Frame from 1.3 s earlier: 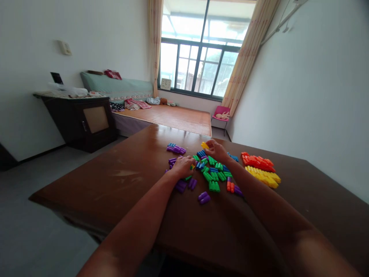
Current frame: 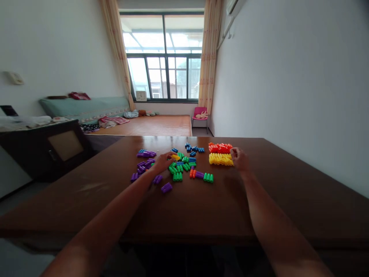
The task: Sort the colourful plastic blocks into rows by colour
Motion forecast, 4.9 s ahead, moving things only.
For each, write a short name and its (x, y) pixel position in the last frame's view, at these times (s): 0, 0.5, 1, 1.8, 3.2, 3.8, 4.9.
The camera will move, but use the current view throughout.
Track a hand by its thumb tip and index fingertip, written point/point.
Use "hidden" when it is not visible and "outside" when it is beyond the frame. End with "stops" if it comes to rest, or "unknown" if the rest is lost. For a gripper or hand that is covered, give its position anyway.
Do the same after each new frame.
yellow plastic block: (175, 158) (192, 163) (236, 160) (236, 162) (230, 157) (237, 160) (237, 160)
purple plastic block: (200, 175) (200, 175) (200, 175) (200, 175) (200, 175) (199, 176) (181, 169)
orange plastic block: (193, 174) (193, 174) (193, 174) (193, 174) (193, 174) (193, 175) (180, 160)
left hand: (176, 160)/(177, 157) (186, 167)/(186, 163) (175, 162)/(178, 161) (190, 166)/(191, 160) (212, 157)/(206, 146) (175, 197)/(182, 186) (153, 164)/(152, 162)
right hand: (229, 152)/(229, 153) (198, 164)/(196, 161) (235, 159)/(237, 161) (236, 164)/(239, 158) (235, 161)/(230, 160) (204, 182)/(202, 172) (192, 167)/(191, 166)

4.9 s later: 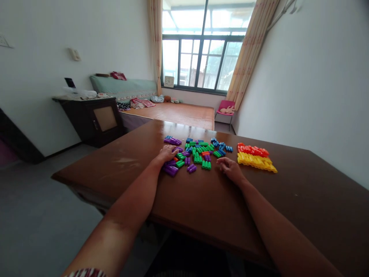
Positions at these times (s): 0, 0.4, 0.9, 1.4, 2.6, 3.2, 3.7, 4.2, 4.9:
purple plastic block: (207, 163) (200, 159) (200, 159) (207, 159) (244, 171) (246, 172) stops
purple plastic block: (173, 172) (173, 172) (173, 172) (173, 172) (173, 172) (177, 177) (211, 168) (264, 173) (252, 173)
purple plastic block: (167, 168) (167, 168) (167, 168) (167, 168) (167, 168) (171, 173) (202, 165) (233, 165) (240, 169)
left hand: (179, 151)/(177, 148) (181, 151)/(184, 149) (174, 145)/(175, 145) (176, 146)/(178, 145) (174, 141)/(176, 145) (173, 180)/(176, 168) (206, 171)/(210, 163) (236, 169)/(232, 164) (238, 172)/(237, 169)
right hand: (220, 163)/(217, 162) (221, 165)/(218, 162) (224, 163)/(222, 159) (203, 158)/(202, 154) (246, 176)/(243, 169) (221, 163)/(221, 165) (207, 173)/(205, 163) (253, 171)/(256, 169) (254, 176)/(252, 170)

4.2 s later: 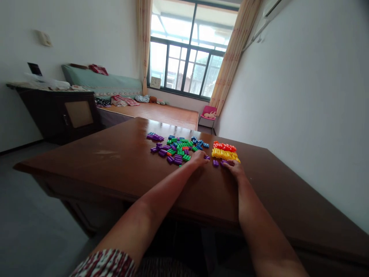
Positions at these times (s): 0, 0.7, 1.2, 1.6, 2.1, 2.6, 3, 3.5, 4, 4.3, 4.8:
purple plastic block: (229, 163) (221, 165) (224, 166) stops
purple plastic block: (206, 158) (212, 162) stops
purple plastic block: (178, 161) (178, 161) (178, 161) (178, 161) (178, 162) (178, 164) (181, 162) (179, 163) (179, 161) (180, 160) (186, 152)
purple plastic block: (171, 159) (171, 159) (171, 159) (171, 159) (171, 158) (170, 160) (173, 161) (173, 161) (172, 160) (174, 160) (175, 154)
left hand: (209, 162)/(206, 158) (211, 164)/(210, 162) (208, 159)/(210, 157) (173, 165)/(174, 160) (171, 163)/(174, 157) (172, 166)/(172, 158) (176, 166)/(179, 161) (173, 168)/(175, 158) (173, 168)/(177, 157) (176, 167)/(177, 157) (174, 158)/(177, 152)
right hand: (222, 163)/(225, 162) (223, 168)/(222, 164) (228, 163)/(226, 158) (205, 160)/(203, 157) (180, 159)/(176, 156) (184, 154)/(184, 152) (186, 161)/(183, 158) (184, 161)/(186, 161) (183, 164)/(183, 161) (182, 164)/(182, 157) (187, 154)/(187, 149)

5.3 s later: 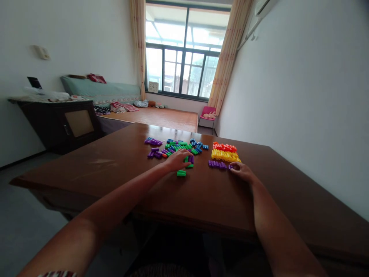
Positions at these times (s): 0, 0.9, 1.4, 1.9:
purple plastic block: (191, 159) (211, 162) stops
left hand: (190, 164)/(193, 156) (211, 166)/(212, 161) (213, 168)/(213, 161) (162, 152)/(163, 149)

